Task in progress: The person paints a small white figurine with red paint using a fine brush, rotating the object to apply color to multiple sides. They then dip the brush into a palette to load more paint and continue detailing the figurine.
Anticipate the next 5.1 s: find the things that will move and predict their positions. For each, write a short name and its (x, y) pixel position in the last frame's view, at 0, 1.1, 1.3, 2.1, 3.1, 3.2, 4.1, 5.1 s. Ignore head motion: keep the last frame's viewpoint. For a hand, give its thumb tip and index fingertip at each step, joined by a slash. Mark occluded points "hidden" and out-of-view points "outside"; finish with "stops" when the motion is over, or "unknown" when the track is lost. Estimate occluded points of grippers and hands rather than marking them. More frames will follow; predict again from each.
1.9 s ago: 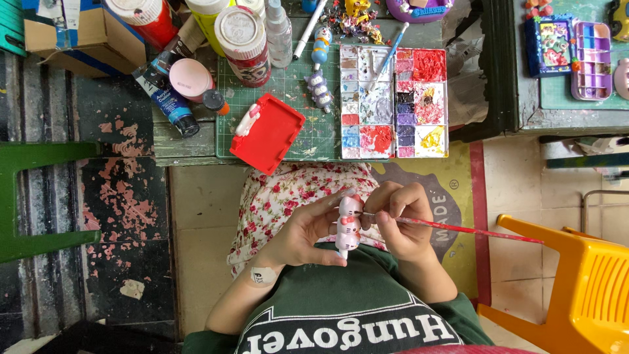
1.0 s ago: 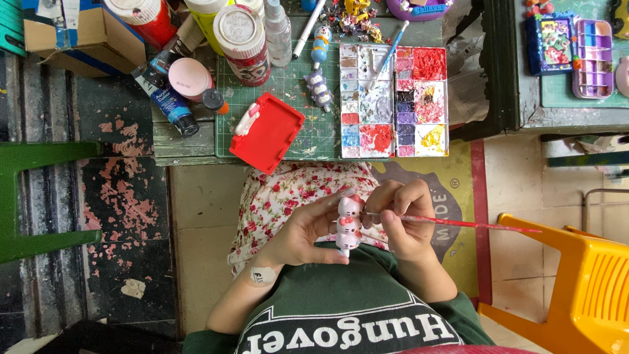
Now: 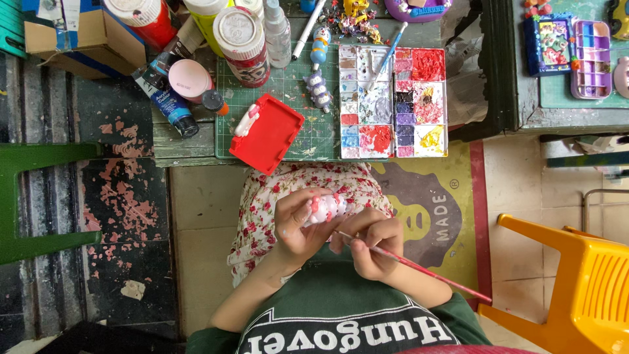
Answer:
white and pink stacked cat figurine: (325, 208) (331, 213) (331, 213) (331, 215) (327, 234) (326, 233) (323, 229) (325, 228)
red fine paintbrush: (415, 265) (418, 260) (418, 259) (416, 262) (453, 217) (453, 222) (439, 227) (438, 229)
left hand: (342, 215)/(311, 202) (343, 216)/(317, 222) (344, 215)/(318, 222) (343, 217)/(318, 223) (300, 258)/(347, 198) (300, 247)/(346, 200) (296, 235)/(343, 206) (297, 236)/(344, 207)
right hand: (356, 241)/(369, 237) (358, 234)/(374, 231) (358, 234)/(373, 230) (357, 235)/(374, 230) (376, 214)/(396, 206) (373, 218)/(393, 211) (362, 221)/(382, 218) (362, 221)/(381, 218)

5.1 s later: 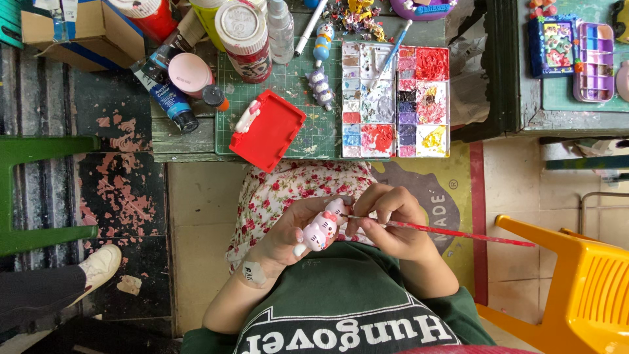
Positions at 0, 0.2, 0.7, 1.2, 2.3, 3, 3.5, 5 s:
white and pink stacked cat figurine: (324, 226) (324, 226) (320, 218) (320, 215) (321, 216) (320, 215) (321, 215) (340, 235)
red fine paintbrush: (438, 230) (438, 229) (444, 223) (435, 229) (435, 232) (435, 229) (439, 221) (443, 262)
left hand: (296, 234)/(343, 206) (296, 232)/(342, 203) (289, 216)/(336, 198) (288, 215)/(331, 194) (291, 222)/(343, 204) (288, 216)/(333, 195) (290, 221)/(336, 198) (330, 270)/(339, 205)
right hand: (361, 221)/(381, 218) (363, 220)/(382, 217) (371, 215)/(387, 213) (361, 218)/(379, 218) (360, 218)/(379, 217) (362, 217)/(381, 217) (372, 213)/(389, 210) (375, 232)/(393, 230)

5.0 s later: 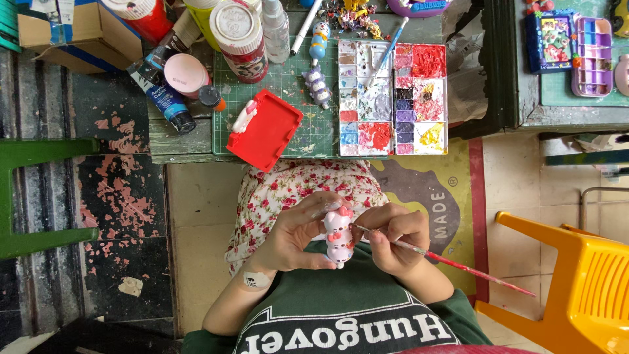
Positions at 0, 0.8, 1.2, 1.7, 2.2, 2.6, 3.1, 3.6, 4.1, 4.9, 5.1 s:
white and pink stacked cat figurine: (339, 234) (340, 233) (340, 232) (339, 224) (325, 232) (327, 236) (329, 231) stops
red fine paintbrush: (442, 260) (444, 263) (450, 261) (451, 239) (457, 222) (454, 226) (456, 228) (456, 230) stops
left hand: (330, 269)/(338, 203) (331, 269)/(339, 204) (330, 265)/(338, 202) (325, 250)/(339, 192) (291, 229)/(349, 208) (290, 225)/(350, 214) (297, 217)/(354, 211) stops
right hand: (374, 231)/(392, 228) (373, 231)/(393, 230) (383, 229)/(400, 228) (388, 219)/(405, 213) (382, 222)/(399, 219) (372, 233)/(390, 230) stops

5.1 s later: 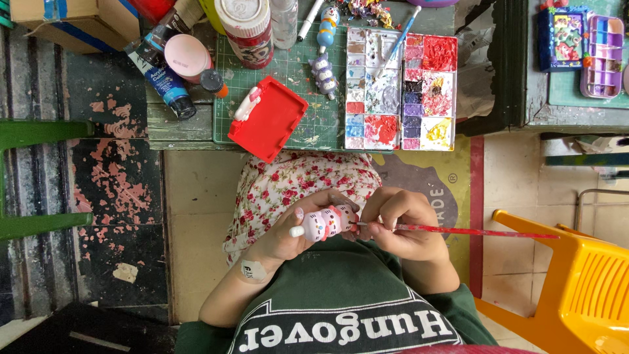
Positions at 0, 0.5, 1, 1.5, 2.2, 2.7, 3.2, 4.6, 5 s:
white and pink stacked cat figurine: (329, 222) (329, 223) (329, 223) (328, 220) (320, 175) (311, 158) (312, 164) stops
red fine paintbrush: (455, 230) (455, 232) (455, 231) (457, 225) (429, 197) (374, 211) stops
left hand: (297, 211)/(351, 204) (297, 211)/(350, 203) (296, 210)/(350, 205) (296, 217)/(346, 195) (318, 200)/(312, 153) (311, 175)/(298, 139) (309, 177)/(298, 147) (310, 178)/(292, 147) (309, 179)/(293, 149)
right hand: (370, 225)/(390, 225) (368, 227)/(389, 225) (368, 225)/(389, 225) (378, 218)/(399, 218) (384, 169)/(393, 164) (334, 184)/(342, 170) (335, 182)/(344, 172) stops

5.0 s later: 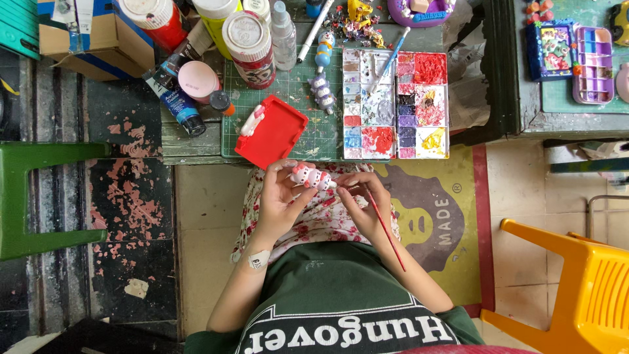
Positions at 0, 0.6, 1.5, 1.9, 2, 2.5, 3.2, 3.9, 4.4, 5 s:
white and pink stacked cat figurine: (312, 178) (310, 182) (310, 180) (287, 167) (276, 167) (251, 171) (255, 161) (261, 132) (276, 122) (320, 114)
red fine paintbrush: (380, 220) (405, 210) (394, 205) (392, 201) (388, 200) (392, 199) (395, 197) (321, 134) (349, 140) (428, 175)
purple and white striped figurine: (322, 92) (322, 92) (322, 92) (322, 92) (322, 92) (322, 92) (322, 92) (324, 93) (346, 103) (411, 136)
left hand: (313, 190)/(296, 162) (311, 196)/(293, 169) (312, 195)/(295, 162) (287, 180)/(276, 152) (276, 180)/(261, 152) (259, 179)/(231, 150) (266, 170)/(246, 140) (270, 142)/(254, 117) (282, 132)/(271, 105) (313, 126)/(324, 100)
right hand: (340, 190)/(348, 183) (378, 184)/(378, 173) (360, 186)/(363, 180) (357, 181)/(359, 172) (356, 182)/(357, 170) (366, 180)/(365, 171) (377, 158)/(364, 152) (325, 105)/(339, 92) (344, 119)/(360, 103) (405, 153)/(432, 156)

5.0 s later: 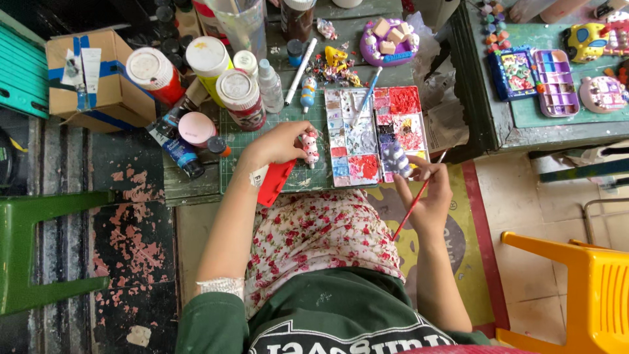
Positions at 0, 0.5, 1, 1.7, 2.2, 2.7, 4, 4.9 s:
red fine paintbrush: (419, 196) (380, 171) (389, 167) (384, 161) (334, 127) (319, 133) (451, 180) (415, 183)
purple and white striped figurine: (396, 160) (361, 139) (367, 134) (363, 128) (306, 116) (291, 122) (286, 124) (286, 124)
red plastic stand with white cat decoration: (276, 180) (276, 180) (276, 180) (276, 180) (257, 173) (250, 181) (251, 189) (246, 208)
left hand: (306, 158)/(314, 133) (300, 148)/(310, 128) (308, 147)/(319, 131) (292, 144)/(297, 124) (291, 201)/(236, 178) (272, 198)/(222, 178) (259, 205)/(216, 186) (211, 213)/(233, 188)
right hand: (395, 176)/(420, 177) (362, 154)/(384, 151) (369, 153)/(391, 150) (364, 141)/(387, 139) (318, 124)/(328, 106) (307, 132)/(293, 114) (441, 158)/(428, 152) (398, 177)/(401, 176)

